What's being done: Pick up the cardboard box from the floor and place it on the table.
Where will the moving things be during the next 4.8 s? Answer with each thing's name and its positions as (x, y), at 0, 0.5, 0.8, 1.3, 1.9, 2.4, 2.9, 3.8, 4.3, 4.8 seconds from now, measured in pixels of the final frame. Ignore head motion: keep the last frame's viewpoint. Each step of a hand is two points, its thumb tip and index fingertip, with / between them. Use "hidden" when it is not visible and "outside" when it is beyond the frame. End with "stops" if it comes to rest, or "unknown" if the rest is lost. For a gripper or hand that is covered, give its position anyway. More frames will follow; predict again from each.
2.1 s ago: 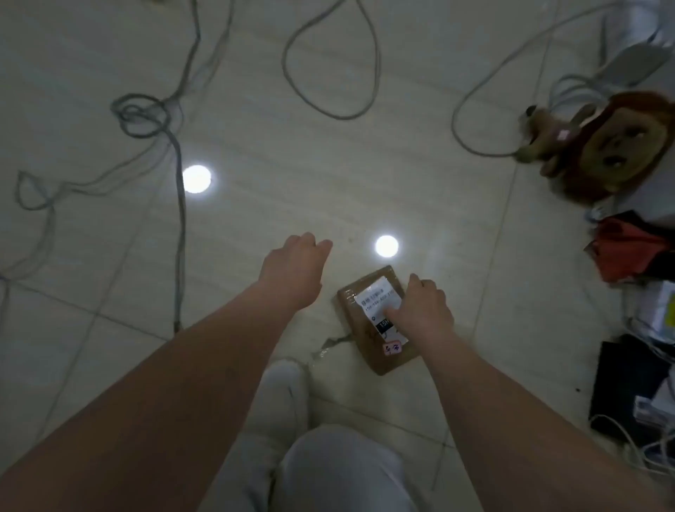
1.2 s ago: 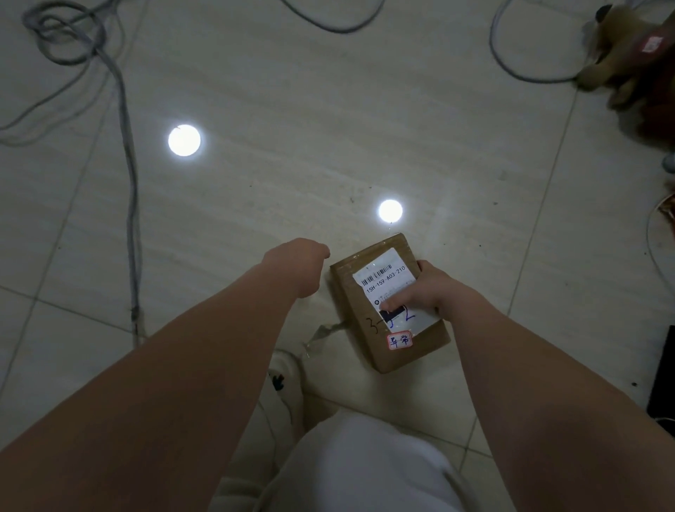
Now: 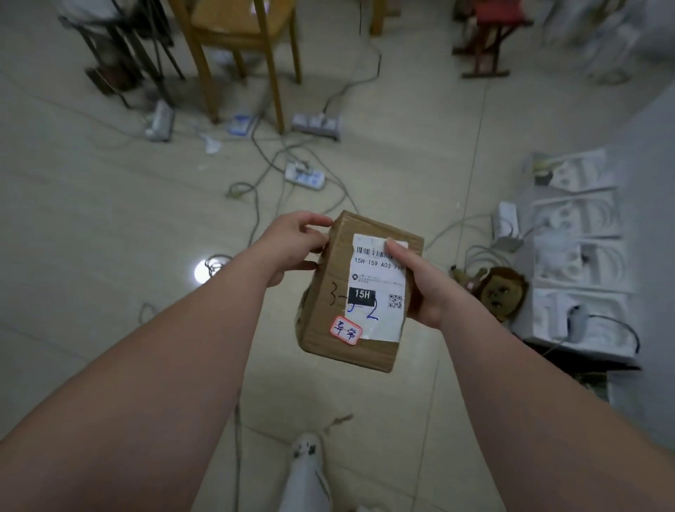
cardboard box with shipping label marked 3-2: (361, 292) outside outside outside outside outside outside outside outside outside
left hand: (329, 239)/(334, 226) outside outside outside outside outside outside outside outside outside
right hand: (376, 245)/(370, 265) outside outside outside outside outside outside outside outside outside

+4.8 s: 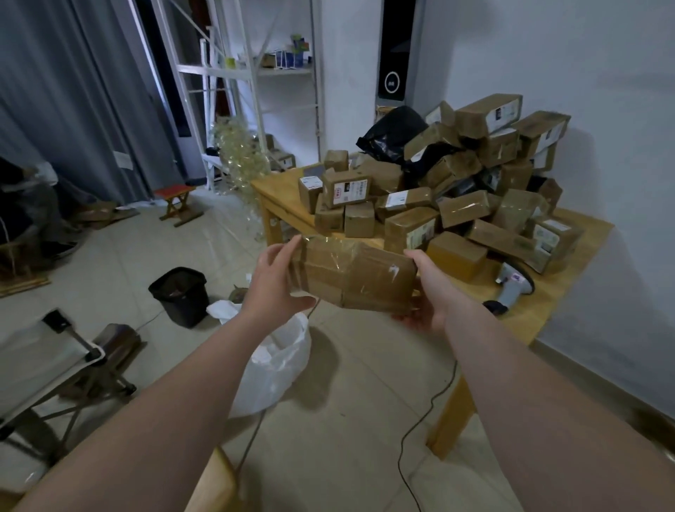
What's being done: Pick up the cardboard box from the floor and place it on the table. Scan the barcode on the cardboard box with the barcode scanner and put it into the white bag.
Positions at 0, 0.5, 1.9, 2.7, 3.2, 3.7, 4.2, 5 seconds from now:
cardboard box with shipping label marked 3-2: (352, 274) (337, 211) (444, 195) (443, 206) (407, 181) (333, 166) (286, 167) (242, 210)
gray corded barcode scanner: (510, 286) (510, 286) (511, 277) (507, 285) (458, 195) (380, 165) (328, 158) (278, 200)
left hand: (315, 299)/(298, 233) (318, 229)/(305, 195) (426, 189)/(425, 198) (428, 199)/(423, 207) (393, 180)/(386, 187) (322, 171)/(316, 176) (274, 171)/(272, 175) (233, 210)/(227, 219)
right hand: (402, 252)/(388, 281) (369, 189)/(364, 215) (492, 265)/(508, 272) (484, 283)/(485, 282) (442, 186)/(444, 188) (366, 156)/(368, 161) (311, 150)/(315, 156) (261, 192)/(265, 194)

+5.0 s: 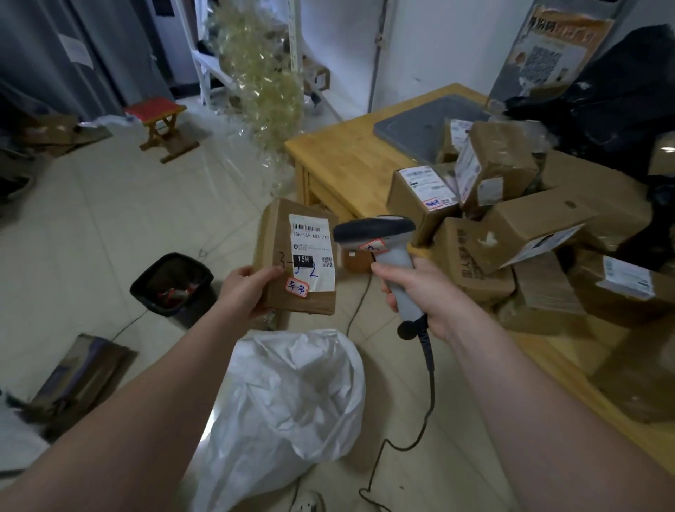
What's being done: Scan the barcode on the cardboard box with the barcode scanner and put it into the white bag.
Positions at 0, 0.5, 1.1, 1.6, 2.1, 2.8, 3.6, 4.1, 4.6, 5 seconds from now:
cardboard box with shipping label marked 3-2: (297, 258) (302, 331) (312, 379) (296, 387) (279, 354) stops
gray corded barcode scanner: (389, 262) (373, 332) (357, 380) (330, 383) (326, 373) (336, 343) (345, 242) (337, 265) (327, 315) (322, 310)
large white woven bag: (285, 406) (285, 406) (285, 406) (285, 406) (274, 406) (267, 396) (283, 335) (263, 320) (260, 337) (273, 334)
left hand: (283, 267)/(265, 271) (294, 346)/(269, 345) (310, 388)/(286, 384) (283, 401)/(255, 396) (271, 396)/(243, 403) (255, 385)/(224, 391) (190, 337)/(174, 304) (199, 340)/(170, 307) (217, 382)/(200, 343) (227, 364)/(214, 350)
right hand: (369, 265)/(373, 265) (361, 342)/(364, 340) (347, 388)/(354, 389) (322, 390)/(327, 391) (316, 379)/(321, 380) (330, 356)/(333, 353) (343, 265)/(347, 250) (339, 283)/(343, 276) (329, 334)/(333, 328) (321, 327)/(324, 323)

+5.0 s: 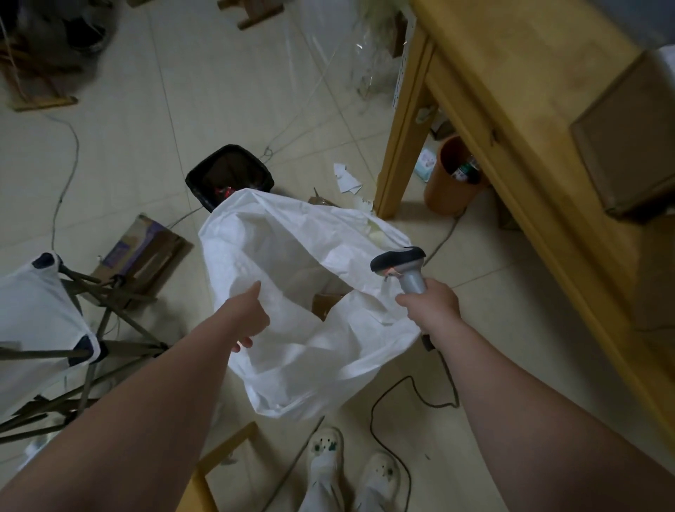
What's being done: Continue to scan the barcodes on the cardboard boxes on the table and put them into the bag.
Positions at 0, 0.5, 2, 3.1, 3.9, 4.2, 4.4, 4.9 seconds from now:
gray corded barcode scanner: (406, 273) (535, 235) hidden hidden outside outside outside outside
small cardboard box with 15H label: outside outside hidden (492, 187) hidden hidden hidden hidden
left hand: (267, 310)/(256, 284) (404, 219)/(401, 201) outside (489, 167)/(419, 151) (539, 232)/(513, 197) outside outside outside
right hand: (399, 296)/(405, 292) (505, 252)/(514, 244) unknown

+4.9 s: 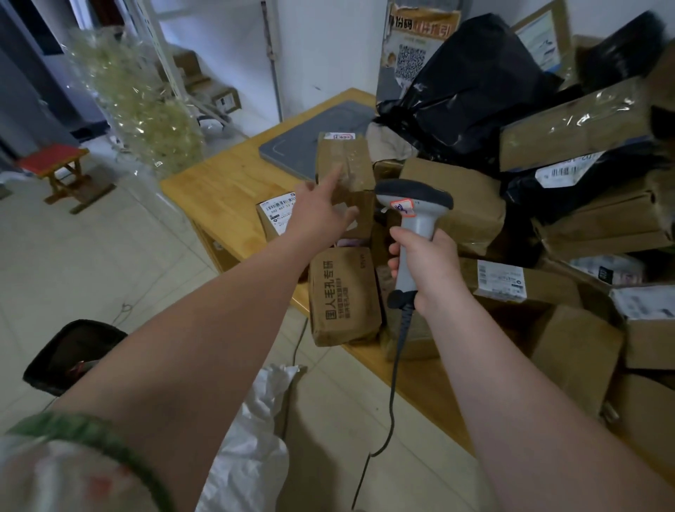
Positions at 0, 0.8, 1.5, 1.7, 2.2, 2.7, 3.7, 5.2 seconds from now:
gray corded barcode scanner: (415, 225) (216, 383) (215, 447) (224, 424) (229, 399) (248, 383) (224, 319) (241, 362)
large white woven bag: (251, 443) (251, 443) (251, 443) (169, 480) (176, 450) (187, 452) (183, 419) (194, 412)
left hand: (355, 203)/(338, 159) (160, 408)/(169, 409) (189, 468)/(195, 454) (191, 454)/(193, 436) (209, 399)/(210, 393) (187, 410)/(193, 408) (182, 404)/(158, 377) (176, 433)/(173, 393)
right hand: (392, 228)/(399, 227) (198, 405)/(206, 407) (203, 478)/(223, 458) (209, 453)/(230, 438) (210, 428)/(232, 413) (233, 408)/(253, 394) (215, 348)/(217, 350) (243, 375)/(252, 364)

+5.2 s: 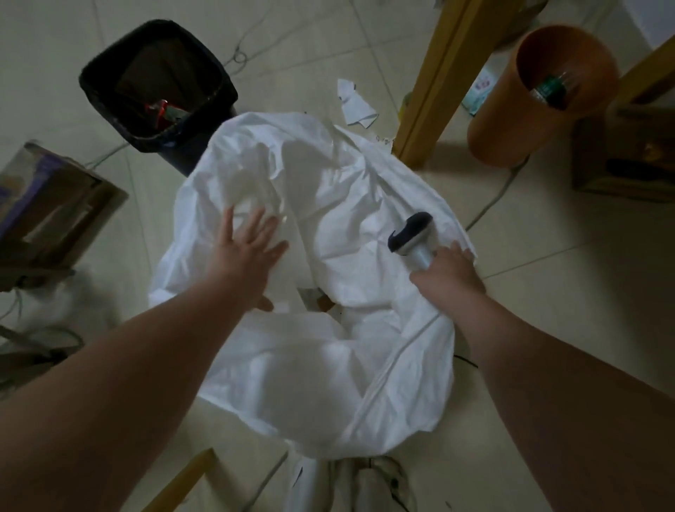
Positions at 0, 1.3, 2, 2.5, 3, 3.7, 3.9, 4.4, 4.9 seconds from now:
gray corded barcode scanner: (416, 243) hidden hidden hidden hidden hidden hidden hidden (574, 172)
large white woven bag: (316, 290) (486, 358) stops

